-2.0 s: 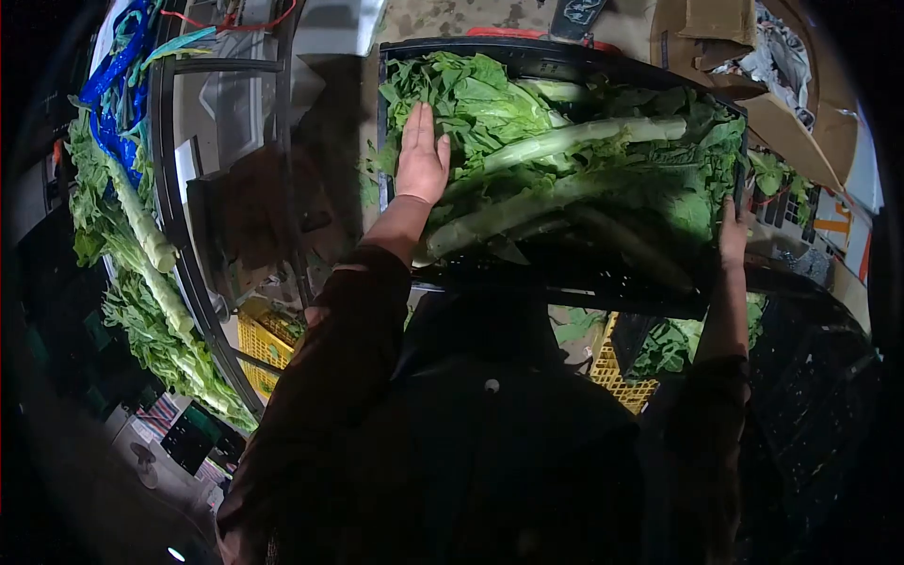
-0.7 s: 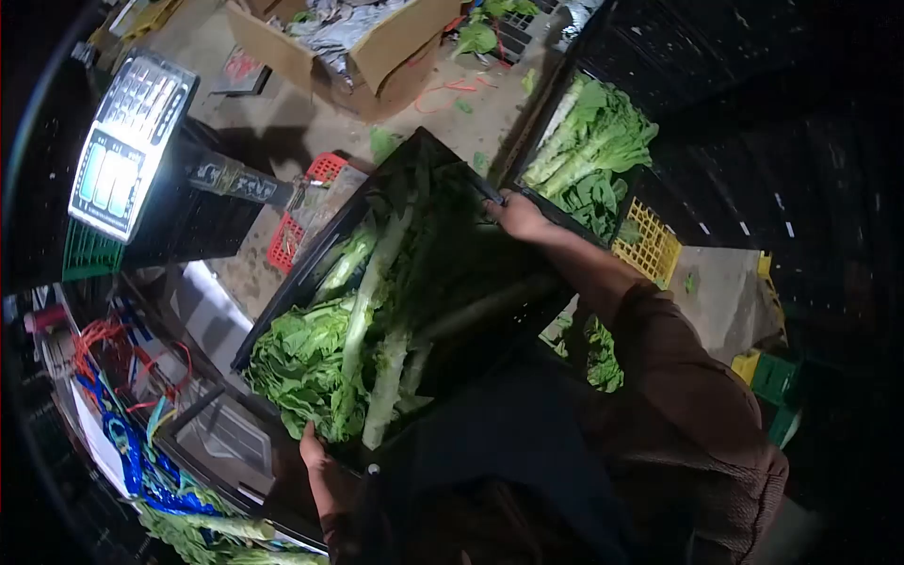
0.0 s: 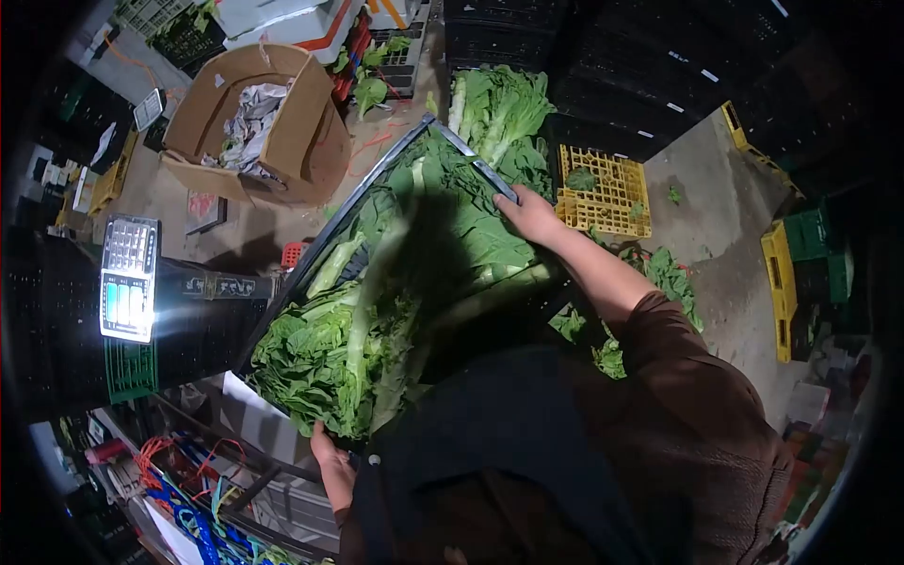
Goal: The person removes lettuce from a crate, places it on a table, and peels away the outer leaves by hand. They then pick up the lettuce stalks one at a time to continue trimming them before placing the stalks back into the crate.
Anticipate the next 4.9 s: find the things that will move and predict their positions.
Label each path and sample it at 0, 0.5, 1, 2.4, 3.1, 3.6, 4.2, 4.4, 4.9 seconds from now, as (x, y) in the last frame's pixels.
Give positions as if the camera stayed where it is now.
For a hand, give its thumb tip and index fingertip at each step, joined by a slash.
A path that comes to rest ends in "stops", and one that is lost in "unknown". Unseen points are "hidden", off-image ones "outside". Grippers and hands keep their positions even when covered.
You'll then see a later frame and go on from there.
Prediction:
black plastic crate of stem lettuce: (407, 290) (486, 144) (480, 112) (463, 204) (459, 205) (477, 121) (474, 124) (477, 122) (480, 109)
left hand: (318, 416)/(325, 411) (371, 296)/(379, 297) (406, 247)/(423, 247) (434, 262)/(442, 267) (435, 236)/(443, 243) (433, 237)/(440, 246) (429, 266)/(432, 286) (440, 253)/(442, 275) (428, 187)/(429, 205)
right hand: (496, 198)/(508, 202) (532, 111)/(542, 115) (485, 77)/(496, 87) (533, 88)/(544, 90) (527, 101)/(533, 108) (555, 130)/(553, 135) (546, 136)/(539, 139) stops

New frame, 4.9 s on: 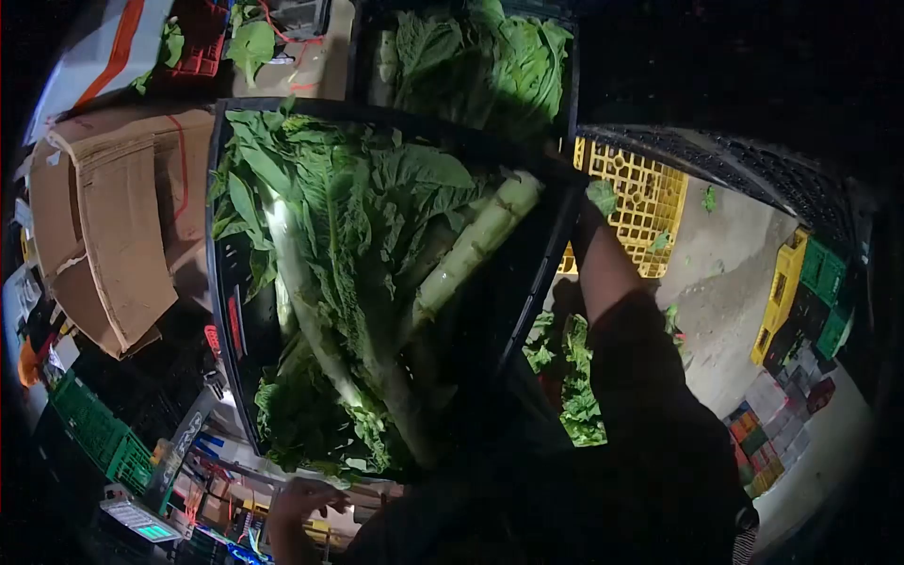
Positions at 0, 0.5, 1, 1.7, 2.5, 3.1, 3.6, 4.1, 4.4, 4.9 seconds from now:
black plastic crate of stem lettuce: (384, 282) (371, 339) (383, 397) (430, 404) (309, 478) (301, 476) (301, 476) (301, 476) (301, 476) hidden
left hand: (326, 486)/(335, 488) (249, 378)/(230, 372) (252, 377)/(249, 363) (290, 312)/(276, 293) (339, 420)/(327, 394) (373, 470)/(381, 470) (374, 483)/(384, 473) (400, 507)/(409, 497) (402, 512)/(412, 500) (466, 530)/(468, 523)
right hand: (544, 155)/(538, 143) (491, 364)/(474, 374) (512, 371)/(504, 396) (532, 382)/(583, 358) (543, 382)/(567, 372) (389, 447)/(393, 433) (328, 423)/(305, 414) (330, 421)/(309, 408) (337, 406)/(311, 386) (348, 470)/(350, 460)

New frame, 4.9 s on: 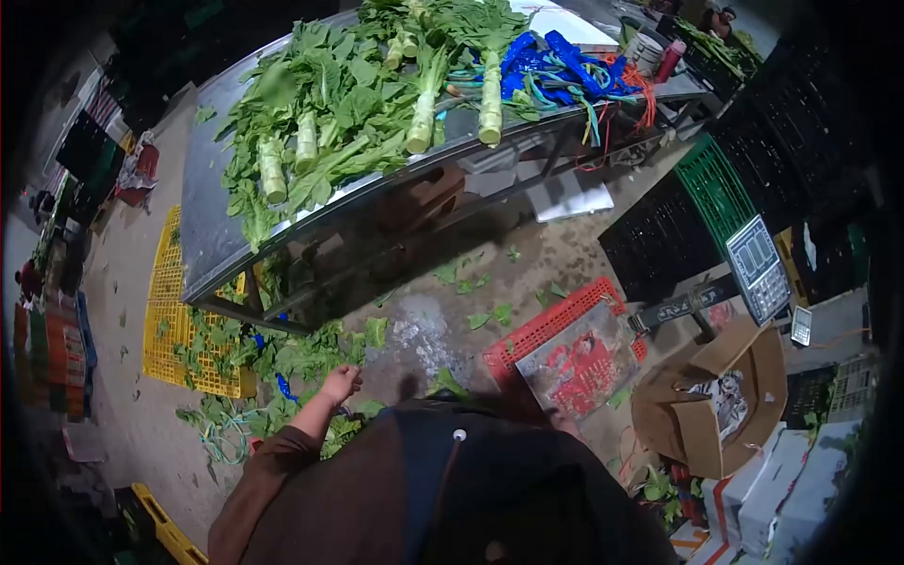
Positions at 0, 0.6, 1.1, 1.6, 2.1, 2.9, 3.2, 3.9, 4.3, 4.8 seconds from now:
thick leafy lettuce stalk: (308, 124) (308, 124) (303, 118) (284, 88) (303, 82) (307, 89) (300, 95) (308, 103) (315, 107) (322, 113)
left hand: (357, 367)/(360, 372) (306, 276)/(305, 272) (316, 148)/(297, 147) (286, 109)/(292, 118) (287, 128)/(298, 120) (307, 136)/(292, 134) (311, 131)/(303, 138) (301, 129)/(321, 128) (321, 132)/(324, 137) (327, 155)/(307, 153)
right hand: (553, 412)/(550, 417) (440, 224)/(441, 216) (394, 145)/(387, 132) (379, 136)/(379, 127) (319, 50)/(306, 64) (325, 59)/(323, 69) (309, 61)/(314, 62) (316, 71)/(328, 69) (323, 66)/(334, 75) (314, 98)/(330, 70)

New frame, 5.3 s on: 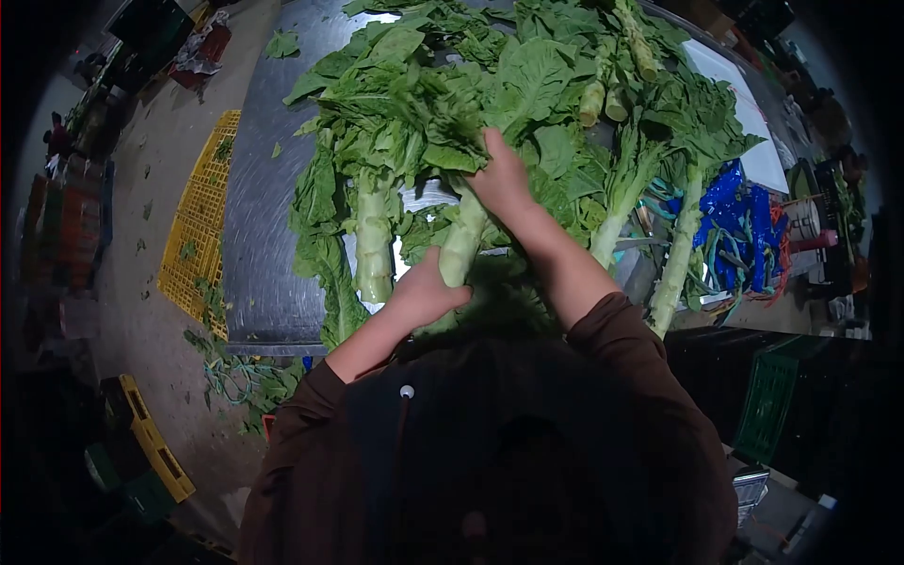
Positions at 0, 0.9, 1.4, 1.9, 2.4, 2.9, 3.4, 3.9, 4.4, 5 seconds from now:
thick leafy lettuce stalk: (476, 198) (409, 138) (453, 135) (442, 147) (426, 99) (496, 90) (488, 71) (528, 112) (482, 115) (481, 123)
left hand: (464, 291)/(439, 258) (408, 256)/(370, 212) (425, 271)/(392, 223) (434, 268)/(409, 220) (354, 302)/(423, 256) (432, 311)/(433, 248) (426, 262)/(392, 198) (442, 286)/(421, 224) (440, 284)/(412, 232) (437, 279)/(414, 232)
right hand: (462, 166)/(475, 133) (480, 29)/(499, 45) (492, 84)/(512, 79) (470, 124)/(458, 113) (507, 63)/(418, 74) (494, 64)/(479, 76) (424, 171)/(423, 156) (530, 93)/(500, 98) (509, 77)/(521, 97) (527, 77)/(523, 92)

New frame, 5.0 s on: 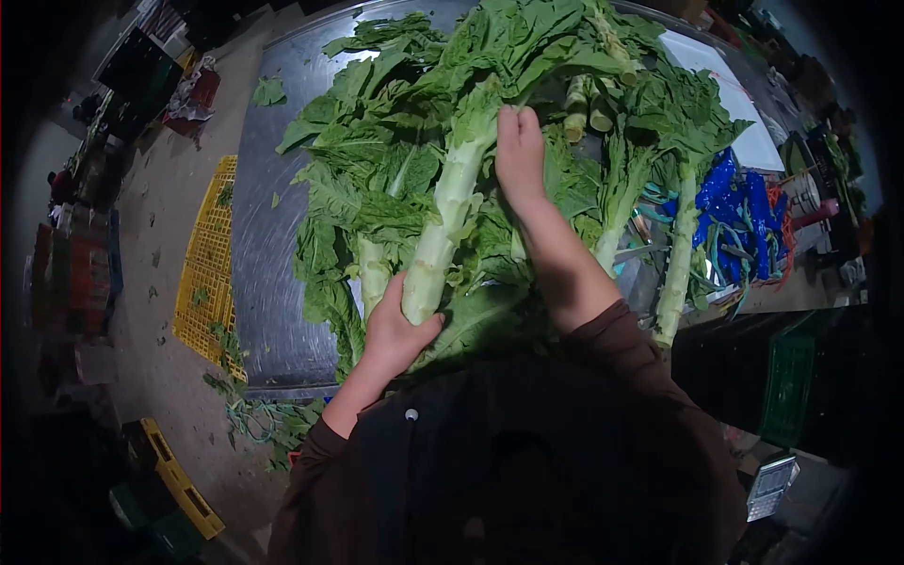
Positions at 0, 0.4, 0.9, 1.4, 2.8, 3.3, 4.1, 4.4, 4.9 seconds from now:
thick leafy lettuce stalk: (463, 162) (467, 163) (461, 183) (451, 211) (447, 128) (461, 117) (521, 181) (508, 185) (486, 198)
left hand: (439, 318)/(413, 274) (435, 317)/(402, 273) (436, 316)/(405, 271) (447, 316)/(427, 270) (421, 295)/(389, 249) (422, 303)/(393, 260) (445, 289)/(419, 242) (480, 175)/(453, 147) (404, 209)/(413, 208)
right hand: (502, 109)/(502, 124) (508, 100)/(534, 91) (501, 127)/(505, 114) (460, 128)/(465, 151) (436, 189)/(454, 196) (486, 203)/(491, 190) (519, 176)/(503, 161) (482, 216)/(469, 174) (462, 209)/(453, 180)

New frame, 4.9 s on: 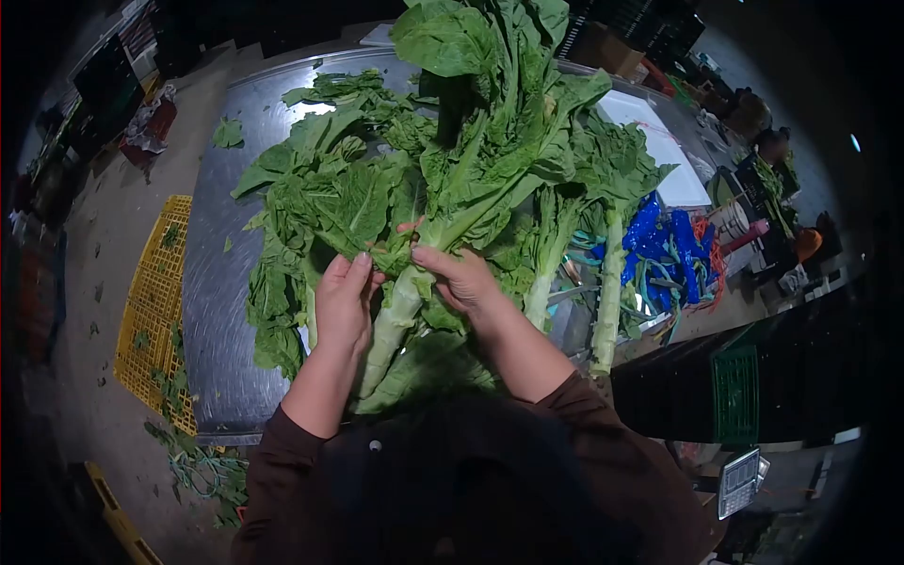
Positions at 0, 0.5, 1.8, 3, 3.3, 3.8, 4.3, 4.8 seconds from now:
thick leafy lettuce stalk: (435, 247) (416, 251) (408, 237) (439, 185) (369, 170) (397, 203) (362, 240) (357, 250)
left hand: (362, 256)/(370, 255) (358, 175)/(309, 142) (408, 284)/(368, 225) (406, 335)/(379, 286) (314, 333)/(375, 297) (346, 351)/(362, 314) (322, 394)/(337, 359) (347, 394)/(337, 352)
right hand: (415, 256)/(406, 231) (393, 270)/(391, 251) (383, 249)/(392, 222) (447, 227)/(455, 211) (457, 222)/(443, 230) (371, 214)/(374, 210) (450, 202)/(452, 185) (415, 310)/(423, 298)

